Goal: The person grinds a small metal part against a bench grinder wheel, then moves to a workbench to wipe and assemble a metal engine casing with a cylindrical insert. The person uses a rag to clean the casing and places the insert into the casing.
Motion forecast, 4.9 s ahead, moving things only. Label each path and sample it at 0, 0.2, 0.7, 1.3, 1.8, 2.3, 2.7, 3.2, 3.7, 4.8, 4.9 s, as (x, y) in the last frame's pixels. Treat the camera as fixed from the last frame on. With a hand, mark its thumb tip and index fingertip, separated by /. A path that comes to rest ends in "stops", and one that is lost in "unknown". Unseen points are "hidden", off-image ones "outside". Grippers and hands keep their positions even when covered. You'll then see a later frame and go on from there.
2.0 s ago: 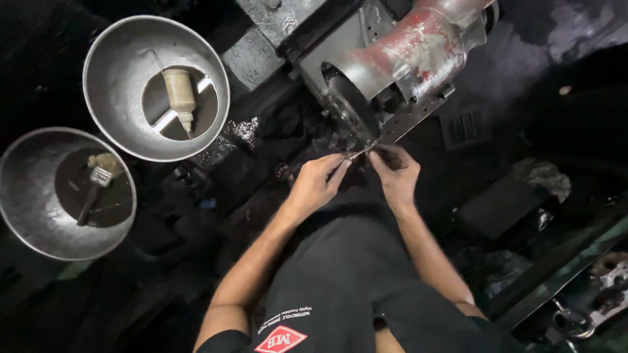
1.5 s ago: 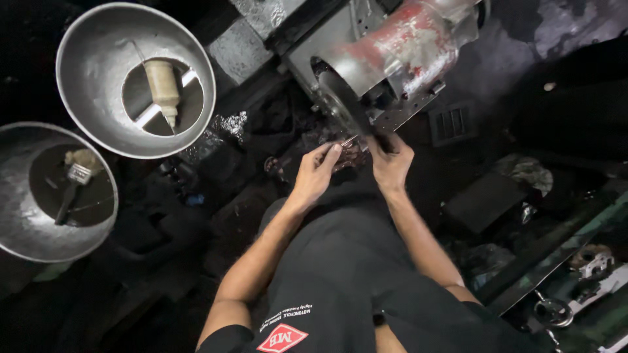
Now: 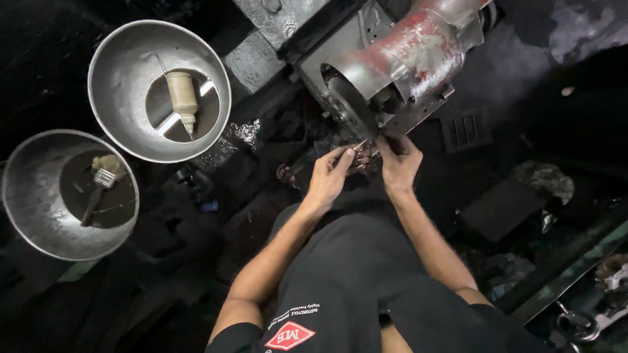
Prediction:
left hand: (351, 150)/(363, 146) (346, 152)/(359, 148) (345, 160)/(347, 153) (348, 149)/(356, 149) (344, 147)/(349, 147) (352, 144)/(363, 150) (347, 147)/(360, 147) (340, 155)/(345, 156) (356, 149)/(364, 148) stops
right hand: (379, 134)/(382, 129) (376, 137)/(380, 134) (369, 150)/(372, 144) (374, 137)/(378, 130) (368, 134)/(372, 129) (381, 137)/(382, 132) (371, 132)/(372, 127) (365, 149)/(368, 139) (383, 132)/(386, 125) (382, 135)/(387, 126) (380, 135)/(383, 129)

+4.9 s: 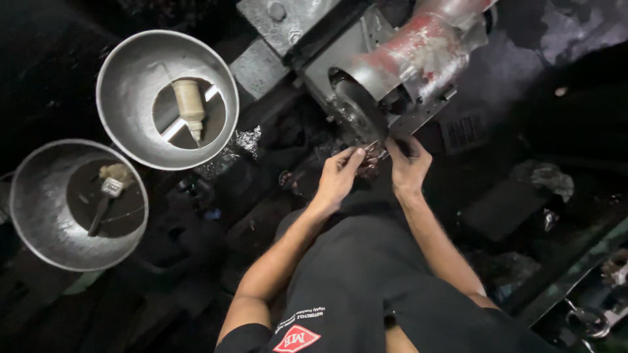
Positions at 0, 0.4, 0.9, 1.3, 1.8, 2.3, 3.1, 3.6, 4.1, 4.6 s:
small metal engine valve: (372, 145) (367, 147) (369, 149) (373, 144) (370, 150) (358, 149) (360, 143) stops
left hand: (361, 151)/(371, 149) (355, 152)/(364, 150) (359, 148)/(368, 153) (365, 152)/(366, 150) (359, 163)/(360, 159) (356, 159)/(356, 152) (357, 150)/(359, 140) (358, 151)/(361, 140) (359, 151)/(362, 143) (361, 152)/(365, 144)
right hand: (388, 136)/(391, 130) (381, 142)/(383, 140) (386, 145)/(390, 141) (388, 129)/(389, 124) (384, 138)/(386, 134) (365, 151)/(354, 144) (364, 145)/(360, 140) (366, 147)/(363, 144) (367, 146)/(365, 142) (369, 147)/(370, 142)

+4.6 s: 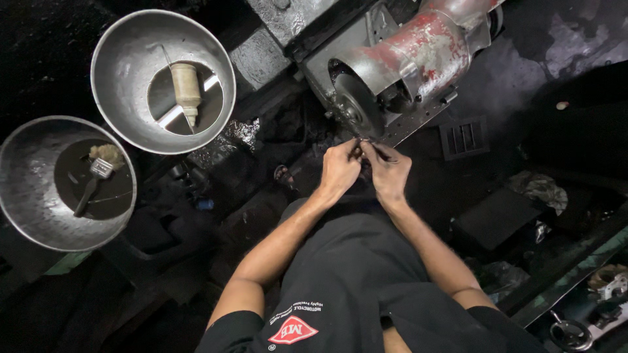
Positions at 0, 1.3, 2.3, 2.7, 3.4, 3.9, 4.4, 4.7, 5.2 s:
small metal engine valve: (360, 142) (363, 146) (365, 143) (374, 152) (360, 143) (362, 142) (367, 142) (382, 151) (359, 143)
left hand: (356, 151)/(361, 142) (366, 155)/(364, 145) (364, 152)/(369, 148) (372, 157)/(380, 151) (361, 150)/(359, 140) (358, 149)/(361, 141) (362, 154)/(369, 149) (376, 160)/(376, 151) (358, 149)/(356, 139)
right hand: (364, 146)/(366, 141) (367, 146)/(365, 142) (368, 146)/(373, 141) (372, 156)/(380, 149) (364, 143)/(361, 138) (366, 143)/(367, 137) (369, 145)/(372, 141) (378, 154)/(388, 147) (361, 144)/(357, 146)

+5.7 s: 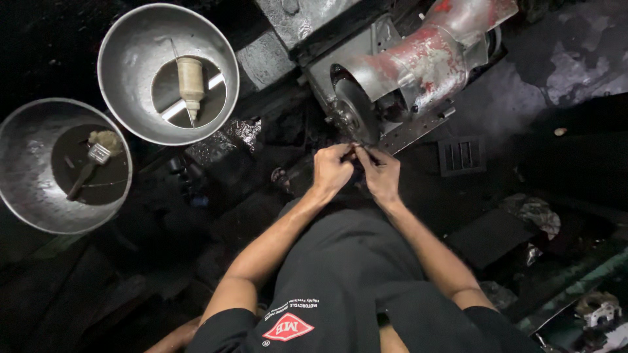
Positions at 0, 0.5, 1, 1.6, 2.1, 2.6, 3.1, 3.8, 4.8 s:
small metal engine valve: (354, 146) (358, 148) (372, 162) (361, 155) (361, 152) (372, 162) (372, 163) (378, 150) (380, 149)
left hand: (348, 154)/(355, 142) (352, 156)/(357, 149) (361, 167)/(372, 155) (362, 165)/(360, 153) (359, 162)/(365, 150) (365, 174)/(377, 162) (367, 167)/(369, 163) (373, 149)/(375, 150) (374, 149)/(372, 148)
right hand: (358, 150)/(357, 145) (361, 151)/(364, 146) (367, 162)/(371, 157) (362, 157)/(358, 153) (362, 156)/(364, 149) (369, 164)/(374, 158) (376, 170)/(379, 164) (382, 147)/(378, 155) (384, 142)/(376, 151)

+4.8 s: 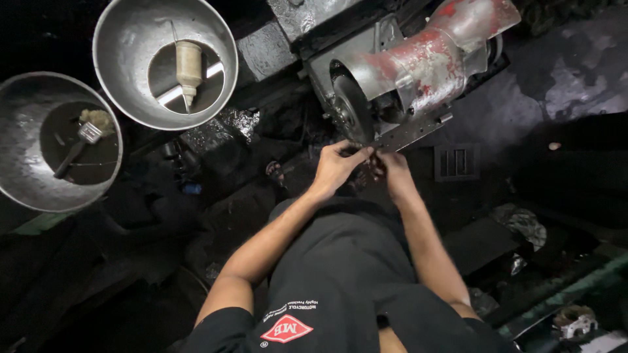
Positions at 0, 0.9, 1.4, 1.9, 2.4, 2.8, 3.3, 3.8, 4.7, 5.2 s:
small metal engine valve: (374, 150) (373, 149) (370, 147) (371, 146) (371, 147) (369, 144) (370, 152) (284, 135) hidden hidden
left hand: (367, 149)/(366, 148) (367, 150)/(367, 150) (363, 145)/(362, 144) (365, 146)/(364, 144) (363, 147)/(362, 143) (365, 142)/(364, 134) (370, 156)/(369, 146) (294, 143)/(292, 136) (59, 144)/(49, 148) (83, 154)/(79, 149)
right hand: (378, 143)/(370, 151) (377, 147)/(377, 146) (373, 135)/(368, 137) (370, 138)/(365, 142) (367, 145)/(366, 146) (371, 136)/(369, 144) (372, 145)/(358, 141) (324, 166)/(322, 168) (245, 187)/(243, 179) (245, 192)/(246, 184)

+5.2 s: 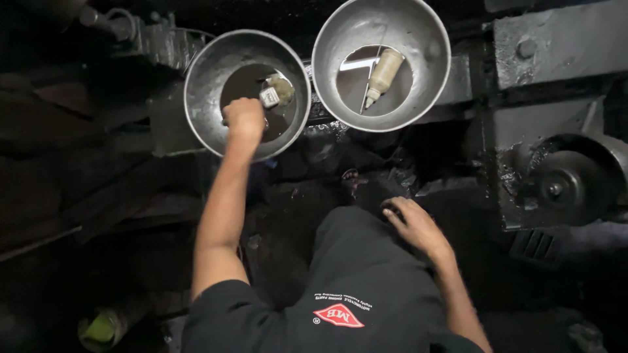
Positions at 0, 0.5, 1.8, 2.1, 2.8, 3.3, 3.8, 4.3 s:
small metal engine valve: hidden (320, 118) outside outside outside outside outside outside
left hand: (258, 119)/(255, 113) (325, 113)/(327, 115) outside outside outside outside outside outside
right hand: (385, 213)/(385, 205) (386, 218)/(387, 209) outside outside outside outside outside outside

